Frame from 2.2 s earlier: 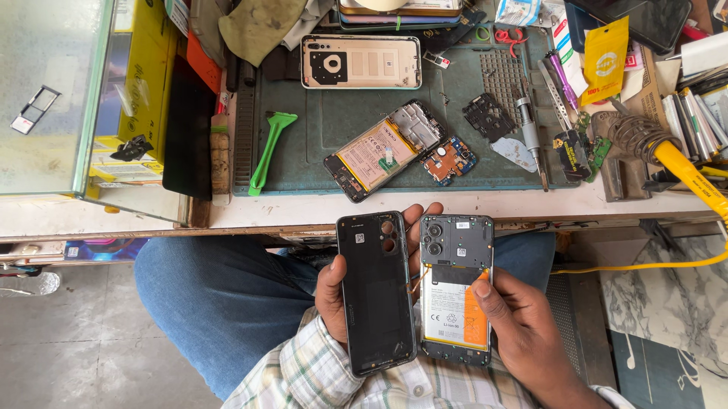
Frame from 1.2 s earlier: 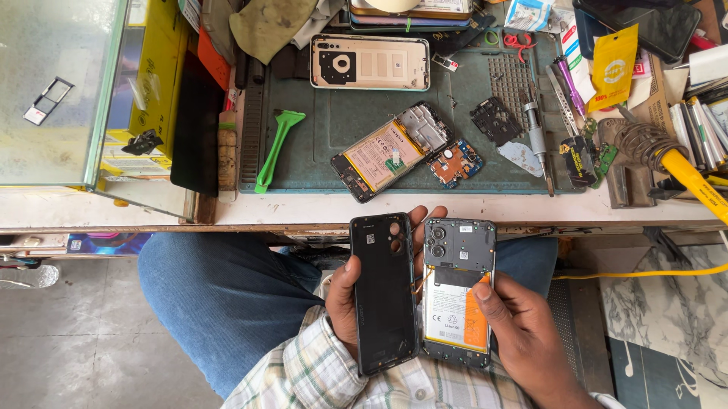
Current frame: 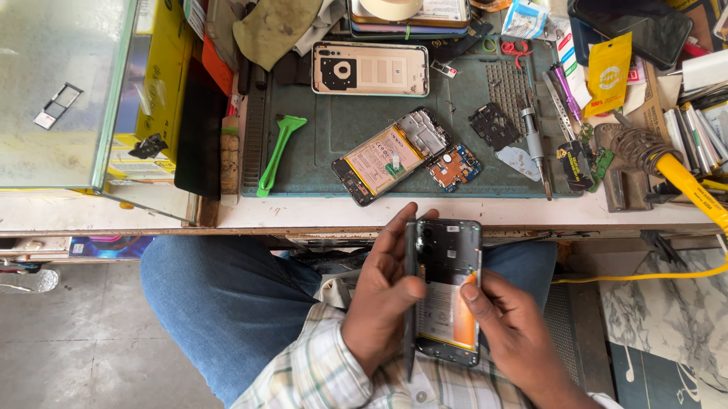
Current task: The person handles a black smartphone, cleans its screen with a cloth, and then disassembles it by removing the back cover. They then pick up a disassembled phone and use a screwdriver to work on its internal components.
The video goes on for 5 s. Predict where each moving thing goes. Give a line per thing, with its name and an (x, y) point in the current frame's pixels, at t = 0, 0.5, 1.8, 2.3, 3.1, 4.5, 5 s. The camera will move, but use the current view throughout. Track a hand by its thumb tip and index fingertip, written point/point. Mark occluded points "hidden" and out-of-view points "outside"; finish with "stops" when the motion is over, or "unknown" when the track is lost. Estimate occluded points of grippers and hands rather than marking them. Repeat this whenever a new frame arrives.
black Redmi smartphone: (448, 291) (433, 283) outside outside (104, 31) stops
disassembled phone with yellow-edged battery: (392, 157) (392, 157) (392, 157) (392, 157) (392, 157) (421, 149) (426, 152)
left hand: (421, 278)/(415, 206) (406, 272)/(400, 201) (76, 148)/(24, 85) (90, 181)/(4, 101) (109, 210)/(16, 155) (420, 184)/(401, 122) (429, 190)/(410, 116)
right hand: (468, 293)/(457, 294) (445, 294)/(433, 265) outside outside (292, 97)/outside (586, 158)/(599, 127) outside

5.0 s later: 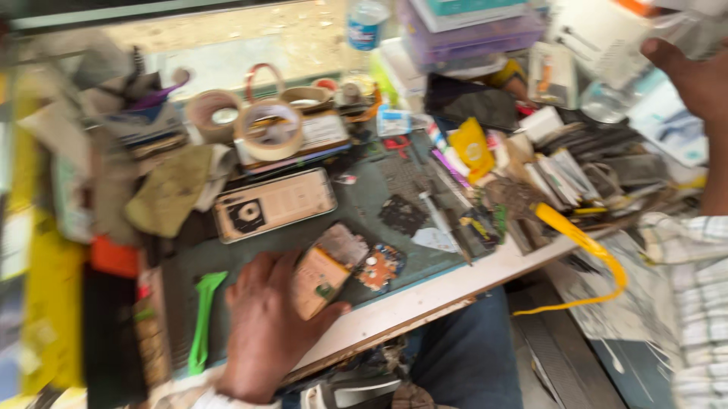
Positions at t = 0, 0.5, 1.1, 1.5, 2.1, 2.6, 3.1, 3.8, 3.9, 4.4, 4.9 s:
clear spray bottle: (631, 80) (540, 172) (371, 345) (344, 352) (339, 347) (336, 346) (333, 346) (371, 346) (450, 321) (665, 75) (609, 86)
disassembled phone with yellow-edged battery: (325, 273) (317, 271) (313, 279) (305, 283) (304, 283) (302, 283) (300, 285) (315, 279) (319, 279) stops
left hand: (340, 309)/(298, 248) (332, 306)/(294, 252) (329, 309)/(292, 256) (328, 310)/(287, 257) (324, 316)/(289, 255) (328, 315)/(291, 254) (327, 314)/(288, 253) (334, 307)/(297, 255) stops

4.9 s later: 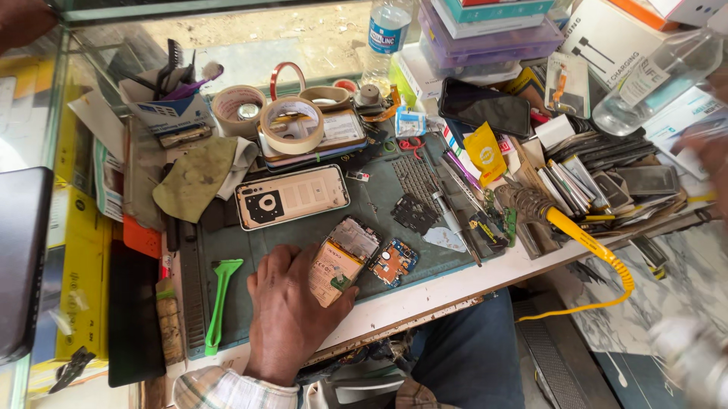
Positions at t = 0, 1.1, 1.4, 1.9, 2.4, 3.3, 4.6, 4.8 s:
silver precision screwdriver: (452, 222) (444, 218) (459, 181) (445, 182) stops
thin metal pry tool: hidden hidden (462, 231) (465, 236) (467, 230) (486, 116) (364, 178) (361, 176)
disassembled phone with yellow-edged battery: (339, 265) (337, 266) (337, 267) (337, 266) (336, 265) (333, 268) (325, 262) (326, 261)
left hand: (349, 297)/(317, 243) (351, 298)/(316, 247) (350, 299)/(317, 249) (350, 299)/(316, 249) (350, 299)/(315, 246) (325, 260)/(308, 238) (310, 239)/(303, 233) (311, 237)/(304, 232)

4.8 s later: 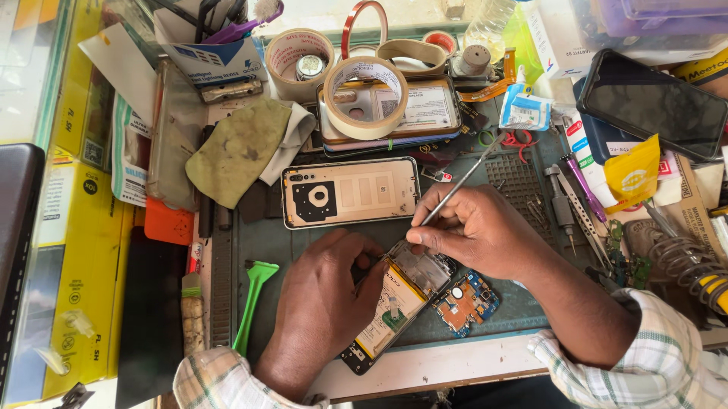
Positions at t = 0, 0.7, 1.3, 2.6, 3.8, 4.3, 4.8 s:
thin metal pry tool: (455, 190) (453, 190) (453, 196) (453, 193) (439, 188) (442, 196) (526, 131)
right hand: (418, 239)/(420, 230) (414, 233)/(421, 231) (414, 238)/(420, 235) (417, 235)/(419, 229) (408, 235)/(409, 234) (410, 240)/(408, 237) (530, 151)/(525, 119)

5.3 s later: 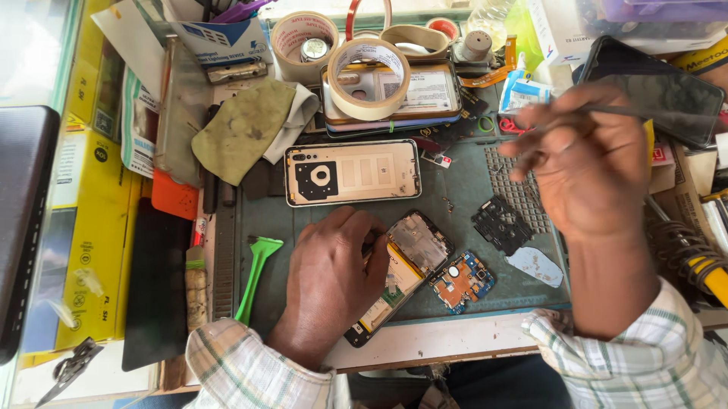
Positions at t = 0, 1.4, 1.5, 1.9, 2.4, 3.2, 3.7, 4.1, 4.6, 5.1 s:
thin metal pry tool: (591, 114) (467, 192) (467, 191) (465, 190) (460, 183) (459, 184) (457, 183) (457, 182) (476, 229) (477, 230)
right hand: (566, 128)/(563, 110) (420, 221)/(414, 224) (421, 221)/(414, 223) (420, 220)/(415, 223) (419, 215)/(415, 220) (419, 215)/(415, 221) (417, 216)/(414, 221) (416, 218)/(413, 221) (414, 246)/(426, 233) (419, 248)/(420, 232)

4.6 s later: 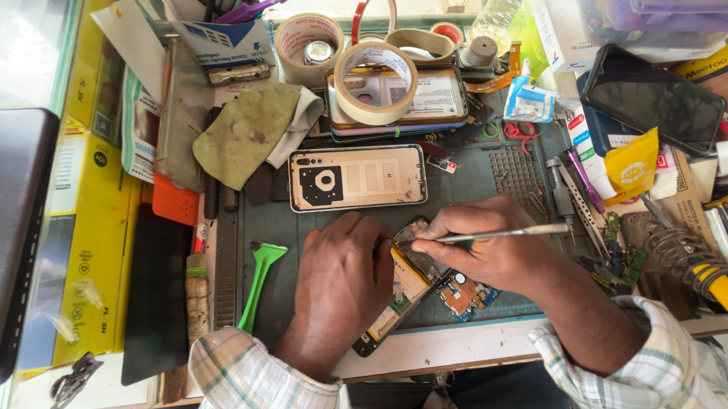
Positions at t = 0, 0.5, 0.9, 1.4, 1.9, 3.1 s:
thin metal pry tool: (483, 235) (485, 235) (481, 214) (481, 211) (480, 202) (472, 198)
right hand: (421, 251)/(433, 238) (426, 253)/(427, 237) (428, 238)/(427, 233) (429, 239)/(424, 233) (428, 234)/(422, 231) (423, 234)/(419, 232)

